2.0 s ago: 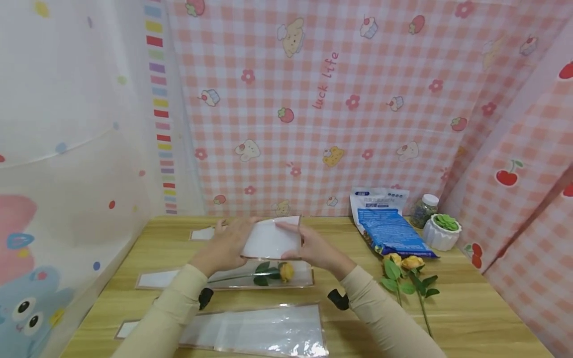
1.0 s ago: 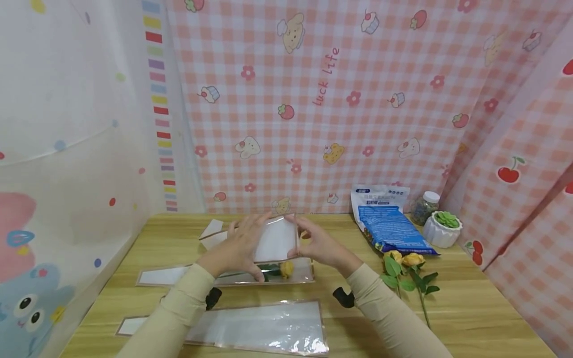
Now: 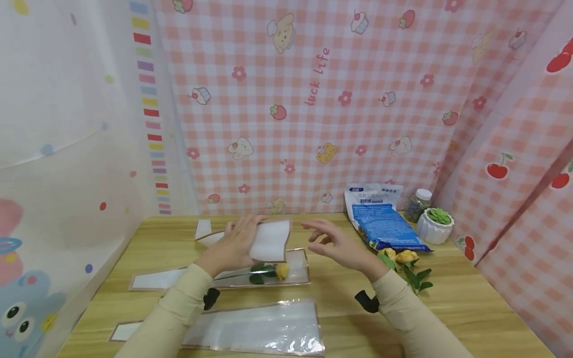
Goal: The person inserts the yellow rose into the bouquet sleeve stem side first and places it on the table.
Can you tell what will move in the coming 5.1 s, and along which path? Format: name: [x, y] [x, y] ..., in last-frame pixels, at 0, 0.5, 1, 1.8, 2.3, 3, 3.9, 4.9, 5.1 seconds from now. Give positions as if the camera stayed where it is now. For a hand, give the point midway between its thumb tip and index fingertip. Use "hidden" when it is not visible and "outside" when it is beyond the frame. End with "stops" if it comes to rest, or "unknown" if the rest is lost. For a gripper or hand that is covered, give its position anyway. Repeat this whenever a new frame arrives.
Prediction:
clear bouquet sleeve: [261, 242] [268, 244] [265, 238] [269, 244] [273, 251] [274, 259] [262, 242] [257, 240] [257, 240]
yellow rose: [390, 264] [390, 264] [390, 264] [390, 264] [390, 264] [390, 264] [390, 264] [388, 276] [390, 274]
left hand: [263, 237] [268, 239] [263, 234] [274, 240] [283, 245] [284, 254] [271, 241] [265, 237] [265, 238]
right hand: [302, 232] [296, 233] [287, 235] [275, 238] [274, 241] [279, 247] [370, 228] [384, 269] [387, 268]

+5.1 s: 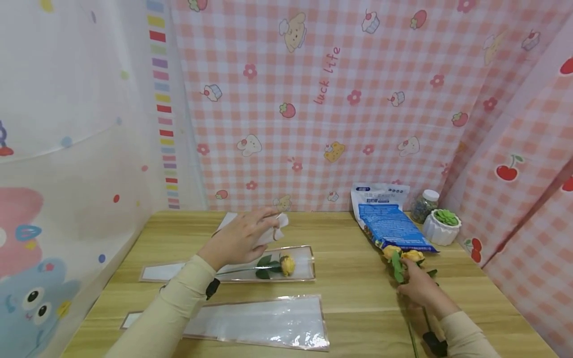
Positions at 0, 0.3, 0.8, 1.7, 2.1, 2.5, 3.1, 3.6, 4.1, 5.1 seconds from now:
yellow rose: [397, 271] [399, 267] [397, 254] [376, 225] [374, 199] [369, 183] [354, 186] [336, 194] [323, 201] [323, 206]
right hand: [393, 267] [396, 261] [388, 246] [373, 209] [371, 186] [368, 173] [363, 173] [341, 183] [326, 190] [351, 184]

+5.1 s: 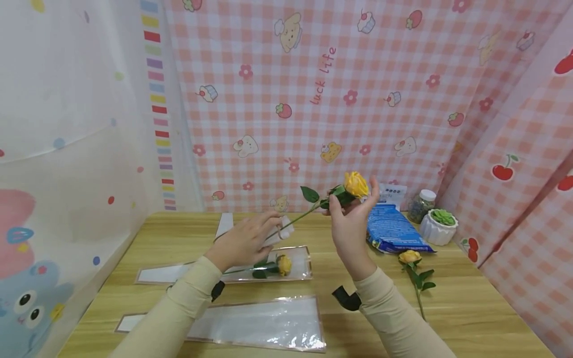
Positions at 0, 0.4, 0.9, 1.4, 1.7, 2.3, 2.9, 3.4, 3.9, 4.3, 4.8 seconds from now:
clear bouquet sleeve: [271, 237] [271, 236] [270, 234] [270, 234] [267, 234] [268, 236] [268, 235] [267, 236] [220, 234] stops
yellow rose: [318, 207] [304, 210] [294, 214] [287, 217] [282, 219] [282, 221] [279, 224] [278, 227] stops
right hand: [347, 185] [331, 187] [326, 191] [318, 195] [313, 197] [312, 198] [311, 202] [309, 208] [306, 216] stops

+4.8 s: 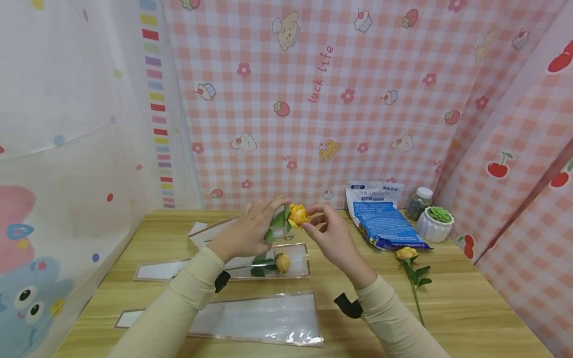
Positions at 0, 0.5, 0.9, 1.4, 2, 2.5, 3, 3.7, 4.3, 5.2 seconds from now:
clear bouquet sleeve: [221, 229] [222, 228] [223, 226] [223, 226] [224, 225] [225, 225] [226, 225] [230, 226] [252, 226] [239, 224]
yellow rose: [272, 226] [273, 225] [274, 226] [272, 226] [273, 227] [276, 227] [275, 232] [237, 226] [255, 230] [251, 228]
left hand: [279, 221] [279, 220] [280, 222] [282, 222] [284, 220] [285, 221] [286, 220] [293, 225] [264, 223] [218, 224]
right hand: [303, 216] [303, 220] [301, 221] [294, 224] [289, 224] [286, 223] [279, 227] [276, 234] [293, 217] [300, 213]

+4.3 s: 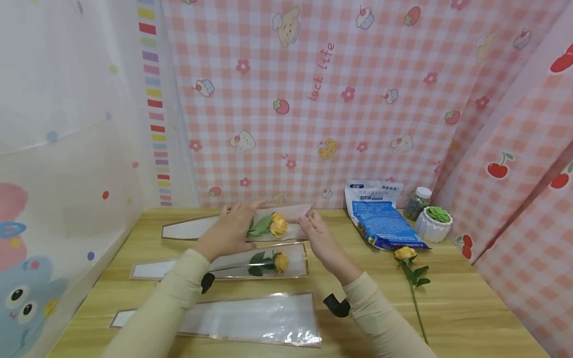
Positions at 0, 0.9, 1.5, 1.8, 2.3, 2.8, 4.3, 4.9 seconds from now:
clear bouquet sleeve: [251, 226] [238, 223] [236, 227] [237, 229] stops
clear bouquet sleeve: [232, 319] [232, 319] [232, 319] [232, 319] [232, 319] [232, 319] [230, 319] [243, 316]
left hand: [262, 222] [216, 223] [202, 229] [200, 230] [201, 231] [216, 263] [225, 314] [260, 305]
right hand: [292, 217] [299, 212] [298, 218] [298, 220] [311, 216] [312, 246] [301, 306] [296, 293]

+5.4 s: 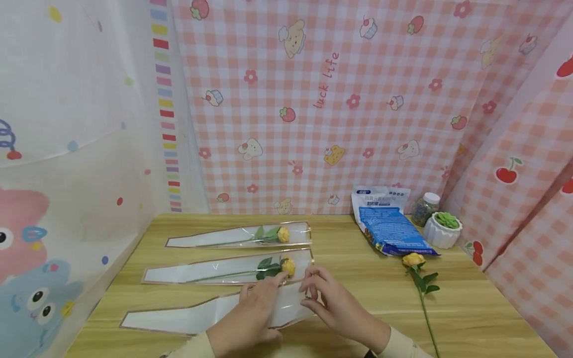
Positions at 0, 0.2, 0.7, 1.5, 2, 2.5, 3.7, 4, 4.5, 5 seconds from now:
yellow rose: [421, 286] [421, 286] [421, 286] [421, 286] [421, 283] [423, 282] [392, 232] [382, 235] [361, 247] [347, 259]
right hand: [300, 291] [305, 284] [292, 291] [360, 251] [403, 255] [408, 256] [422, 209] [414, 211] [390, 221] [376, 238]

